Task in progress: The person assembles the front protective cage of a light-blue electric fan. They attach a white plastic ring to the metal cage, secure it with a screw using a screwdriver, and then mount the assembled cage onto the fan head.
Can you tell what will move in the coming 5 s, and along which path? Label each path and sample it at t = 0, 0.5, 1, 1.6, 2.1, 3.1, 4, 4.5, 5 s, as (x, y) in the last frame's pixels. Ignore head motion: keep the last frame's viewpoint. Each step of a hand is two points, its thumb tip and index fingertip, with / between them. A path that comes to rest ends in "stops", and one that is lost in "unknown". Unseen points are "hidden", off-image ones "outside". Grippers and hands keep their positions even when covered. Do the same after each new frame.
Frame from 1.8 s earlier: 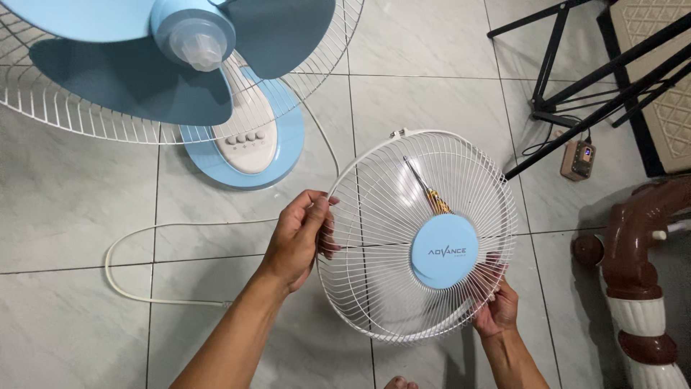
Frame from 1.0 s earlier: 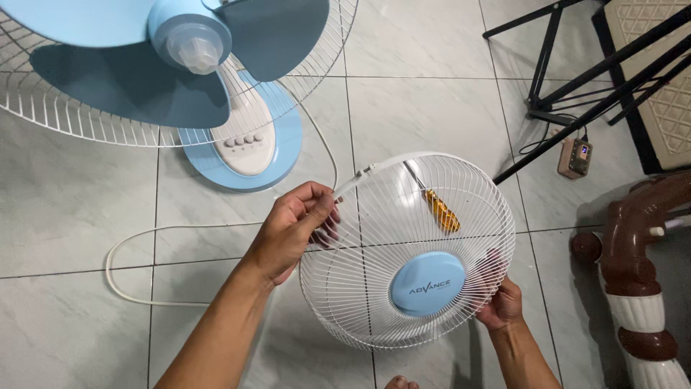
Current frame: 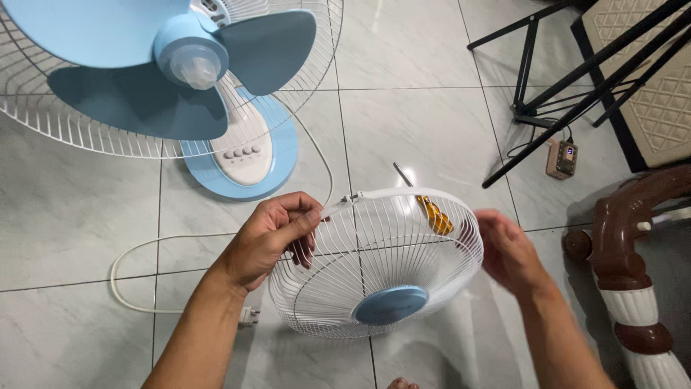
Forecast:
white wire front fan cage with blue center badge: (376, 265) (351, 221) (326, 213) (280, 184) (304, 181) (326, 170) (321, 171) (327, 169) (284, 188)
left hand: (318, 212)/(325, 223) (294, 178)/(300, 188) (247, 208)/(252, 210) (195, 198)/(207, 190) (230, 193)/(239, 200) (294, 195)/(284, 171) (293, 189)/(271, 160) (289, 198)/(260, 172) (205, 176)/(213, 160)
right hand: (495, 222)/(465, 220) (440, 159)/(425, 150) (405, 145)/(391, 149) (367, 92)/(353, 101) (372, 112)/(354, 117) (343, 116)/(336, 116) (350, 113)/(351, 113) (377, 109)/(377, 116) (325, 115)/(320, 125)

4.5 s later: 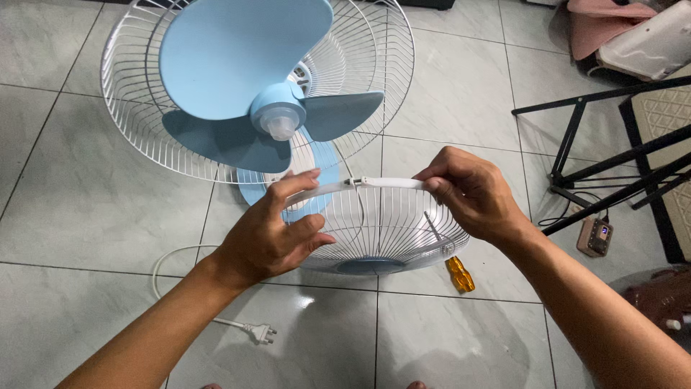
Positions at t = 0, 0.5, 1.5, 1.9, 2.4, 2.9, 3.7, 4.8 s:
white wire front fan cage with blue center badge: (369, 225) (330, 236) (354, 282) (354, 282) (354, 282) (354, 282) (354, 282) (332, 237)
light-blue three-blade fan propeller: (278, 108) (278, 108) (278, 108) (278, 108) (284, 125) (284, 120) (294, 128) (294, 128)
translucent white blade lock cap: (280, 125) (280, 125) (280, 125) (280, 125) (288, 140) (283, 137) (277, 134) (277, 134)
left hand: (334, 246)/(316, 223) (269, 217)/(275, 202) (260, 207)/(269, 210) (237, 147)/(224, 144) (230, 122)/(240, 153) (230, 127)/(237, 155) (250, 186)/(237, 216) (243, 235)/(247, 224)
right hand: (422, 183)/(420, 187) (376, 181)/(369, 187) (357, 195)/(359, 190) (294, 133)/(285, 167) (292, 132)/(285, 162) (281, 135)/(289, 170) (318, 161)/(341, 190) (414, 181)/(403, 180)

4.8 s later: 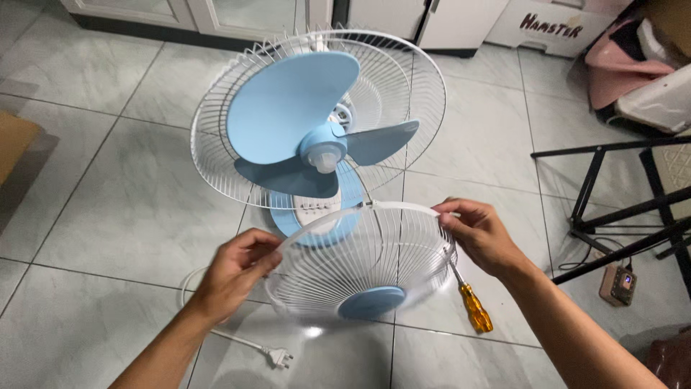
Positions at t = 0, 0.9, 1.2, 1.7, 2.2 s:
white wire front fan cage with blue center badge: (362, 265) (339, 180) (353, 166) (360, 156) (355, 155)
left hand: (279, 257)/(283, 247) (225, 171)/(231, 152) (247, 162)/(249, 143) (249, 139)/(246, 116) (244, 129)/(245, 111)
right hand: (442, 217)/(431, 215) (454, 123)/(454, 122) (455, 119)/(456, 120) (460, 107)/(459, 108) (453, 107)/(453, 110)

